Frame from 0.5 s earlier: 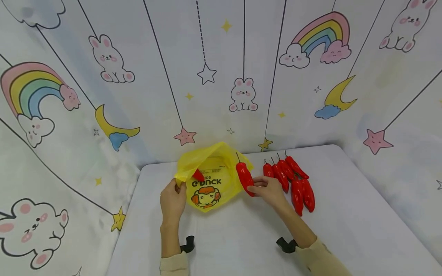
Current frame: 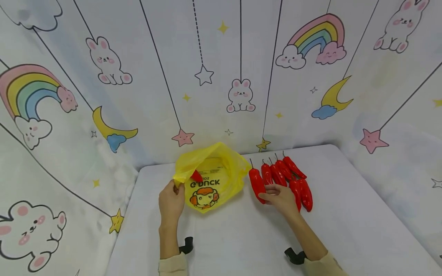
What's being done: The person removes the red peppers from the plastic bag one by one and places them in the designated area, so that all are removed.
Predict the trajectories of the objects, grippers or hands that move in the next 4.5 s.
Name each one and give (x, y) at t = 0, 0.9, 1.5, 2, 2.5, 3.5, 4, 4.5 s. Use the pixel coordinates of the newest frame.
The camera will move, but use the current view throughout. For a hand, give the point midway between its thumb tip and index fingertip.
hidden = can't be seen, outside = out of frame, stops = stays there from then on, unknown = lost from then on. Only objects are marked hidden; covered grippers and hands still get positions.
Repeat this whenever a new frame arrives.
red chili pepper: (258, 185) (281, 194) (287, 199) (289, 200) stops
right hand: (264, 191) (287, 202) (294, 207) (296, 209) (289, 193) (213, 179) (206, 178) (199, 178)

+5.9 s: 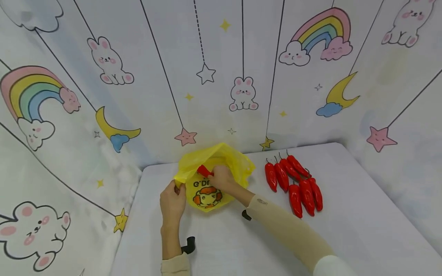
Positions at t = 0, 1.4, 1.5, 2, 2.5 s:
red chili pepper: (204, 171) (241, 173) (247, 174) (275, 184) (288, 196)
right hand: (213, 180) (253, 186) (259, 187) (284, 201) (295, 212)

